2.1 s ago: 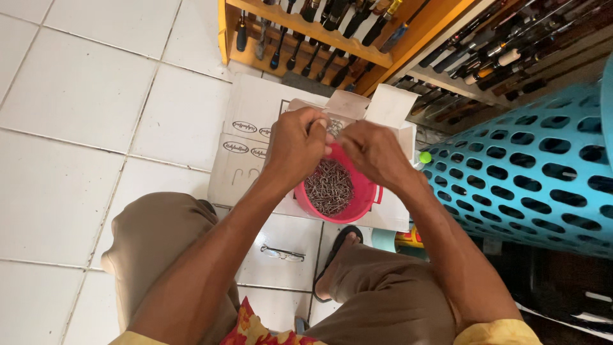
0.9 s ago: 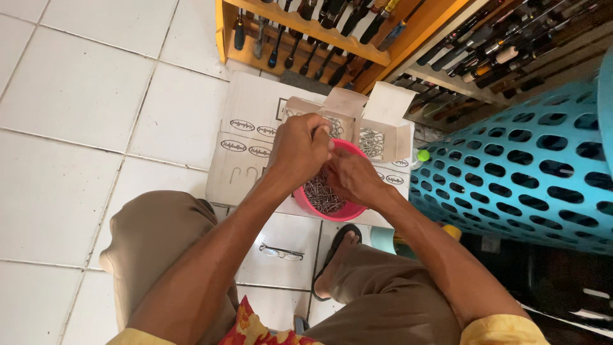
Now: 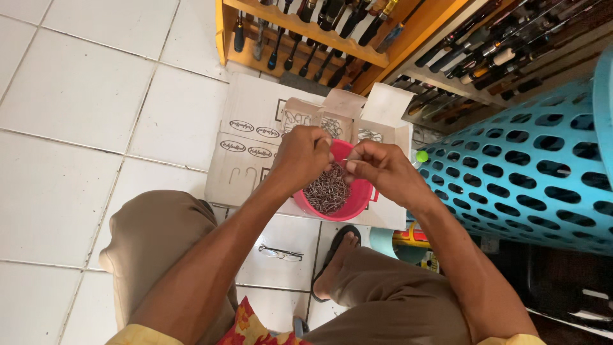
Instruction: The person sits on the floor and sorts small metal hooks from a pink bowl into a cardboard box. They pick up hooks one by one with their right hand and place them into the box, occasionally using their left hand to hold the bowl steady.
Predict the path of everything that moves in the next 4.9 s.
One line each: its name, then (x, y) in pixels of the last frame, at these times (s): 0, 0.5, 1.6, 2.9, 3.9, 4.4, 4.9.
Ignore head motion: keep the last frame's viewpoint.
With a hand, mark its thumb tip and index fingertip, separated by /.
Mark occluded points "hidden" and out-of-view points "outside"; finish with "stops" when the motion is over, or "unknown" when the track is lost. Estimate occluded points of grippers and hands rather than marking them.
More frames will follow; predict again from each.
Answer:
small silver fishing hook: (349, 160) (343, 163) (363, 136) hidden hidden hidden hidden
left hand: (326, 142)/(335, 148) (339, 144)/(345, 162) (323, 130)/(332, 136) stops
right hand: (349, 167)/(346, 165) (343, 159)/(343, 162) (369, 126)/(368, 126) (319, 179)/(321, 175) (316, 176)/(321, 180) (310, 173)/(316, 178) (311, 177)/(315, 180)

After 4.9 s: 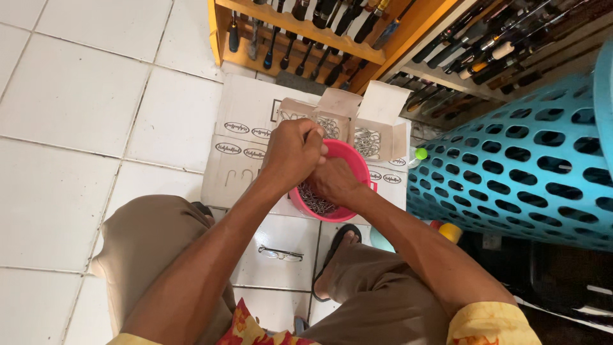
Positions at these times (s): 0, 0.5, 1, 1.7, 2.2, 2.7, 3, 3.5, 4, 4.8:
large silver fishing hook: hidden hidden (326, 141) (326, 143) (308, 115) (309, 114) (309, 113) (311, 113) (313, 117) (329, 139)
small silver fishing hook: hidden (332, 157) (337, 148) (332, 149) (355, 135) (351, 121) hidden hidden hidden hidden
left hand: (318, 134)/(327, 139) (316, 133)/(324, 138) (324, 137)/(334, 145) (324, 131)/(333, 139) (305, 115)/(318, 117) (305, 116)/(319, 118) (306, 115)/(322, 116) (310, 115)/(323, 119) (312, 120)/(323, 122) (323, 132)/(334, 145)
right hand: (309, 177)/(313, 180) (343, 149)/(338, 145) (342, 154)/(338, 147) (338, 151)/(334, 153) (357, 132)/(356, 132) (352, 124)/(351, 115) (328, 150)/(320, 149) (320, 172)/(324, 179) (317, 169)/(311, 163) (336, 149)/(336, 148)

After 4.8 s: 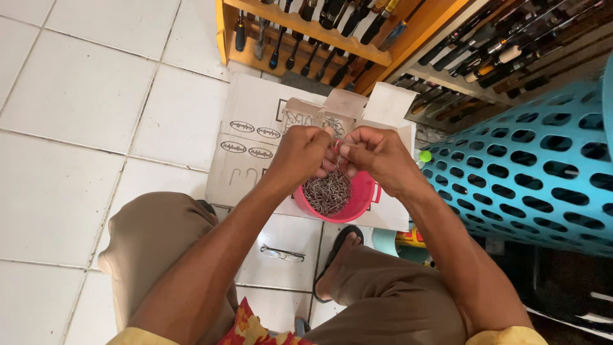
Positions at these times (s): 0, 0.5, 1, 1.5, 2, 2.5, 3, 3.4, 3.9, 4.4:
large silver fishing hook: (334, 141) (334, 146) (322, 126) (319, 119) (321, 121) (317, 118) (313, 116) (316, 120) (326, 139) (333, 156)
small silver fishing hook: (339, 153) (338, 158) (358, 130) hidden hidden hidden hidden hidden hidden hidden
left hand: (328, 134)/(339, 146) (332, 139)/(340, 154) (321, 128)/(331, 134) (319, 124)/(329, 126) (318, 124)/(328, 129) (315, 119)/(326, 124) (311, 116)/(324, 123) (314, 123)/(325, 127) (323, 139)/(333, 146) (330, 149)/(339, 154)
right hand: (341, 151)/(341, 150) (335, 152)/(336, 155) (361, 130)/(359, 131) (346, 134)/(340, 129) (324, 175)/(325, 171) (322, 175)/(320, 171) (333, 169)/(334, 169) (341, 175)/(338, 168) (349, 160)/(345, 151) (348, 155)/(347, 154)

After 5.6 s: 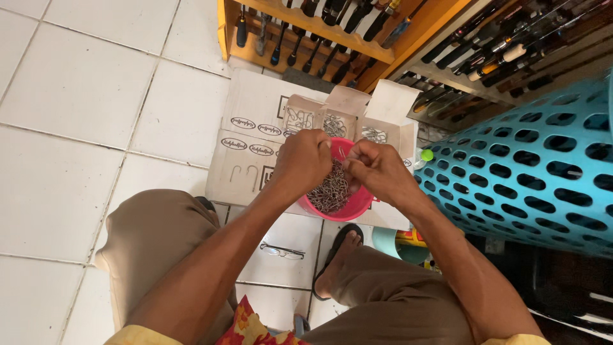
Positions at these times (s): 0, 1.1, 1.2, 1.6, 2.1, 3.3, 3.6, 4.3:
large silver fishing hook: (329, 144) (336, 146) (336, 146) (320, 126) (318, 120) (321, 124) stops
small silver fishing hook: (342, 152) (341, 157) (341, 156) (364, 133) (356, 123) hidden hidden hidden
left hand: (326, 141)/(330, 153) (332, 134)/(341, 141) (332, 134)/(341, 141) (319, 127)/(328, 127) (317, 122)/(328, 121) (319, 126)/(331, 124) stops
right hand: (347, 166)/(344, 168) (341, 162)/(344, 167) (343, 163)/(343, 166) (366, 136)/(364, 139) (359, 127)/(355, 125) (326, 170)/(327, 170) (324, 171)/(328, 176) (338, 169)/(335, 166)

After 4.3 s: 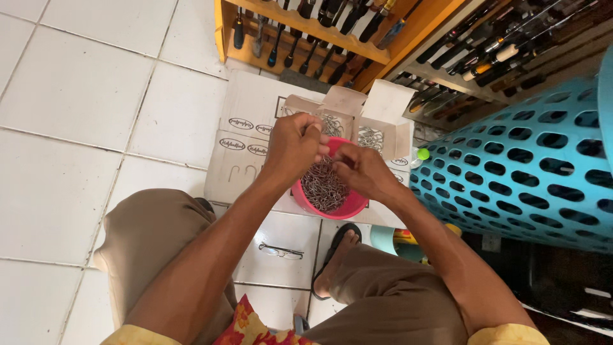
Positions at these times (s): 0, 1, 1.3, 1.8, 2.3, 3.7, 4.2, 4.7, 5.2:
large silver fishing hook: (317, 127) (330, 146) (331, 147) (314, 138) (307, 122) (311, 125) (326, 138) (325, 144) (303, 114)
small silver fishing hook: (332, 165) (334, 154) (334, 155) (353, 139) (350, 122) hidden hidden hidden hidden
small silver fishing hook: hidden hidden hidden hidden hidden (333, 160) (333, 157) (330, 152) (337, 137)
left hand: (316, 126)/(325, 127) (327, 139)/(336, 138) (330, 143)/(334, 141) (313, 143)/(324, 134) (307, 125)/(315, 111) (311, 125)/(318, 127) (326, 126)/(334, 143) (324, 141)/(328, 139) (303, 116)/(312, 117)
right hand: (336, 168)/(333, 165) (338, 150)/(334, 157) (330, 160)/(332, 164) (353, 140)/(355, 144) (353, 125)/(350, 127) (337, 164)/(330, 156) (338, 159)/(335, 150) (336, 146)/(331, 145) (339, 141)/(335, 137)

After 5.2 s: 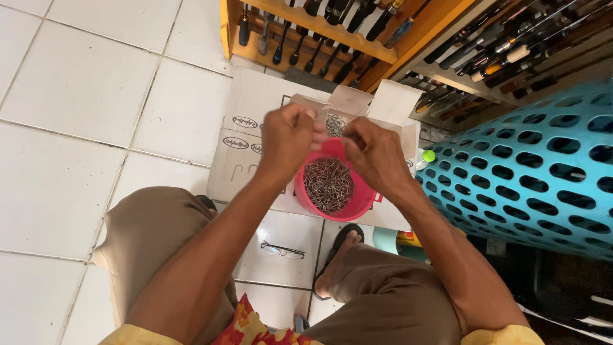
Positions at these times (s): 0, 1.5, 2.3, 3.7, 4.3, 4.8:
large silver fishing hook: (308, 114) (286, 87) (298, 96) (311, 113) (321, 137) (333, 148)
small silver fishing hook: hidden hidden hidden hidden (346, 176) (335, 164)
left hand: (309, 116)/(318, 117) (287, 91)/(299, 87) (299, 99)/(311, 99) (311, 116)/(323, 116) (323, 136)/(331, 139) (333, 143)/(340, 148)
right hand: (345, 142)/(341, 138) (322, 171)/(321, 167) (306, 169)/(317, 175) (351, 182)/(344, 180) (352, 184)/(345, 180) (340, 164)/(337, 161)

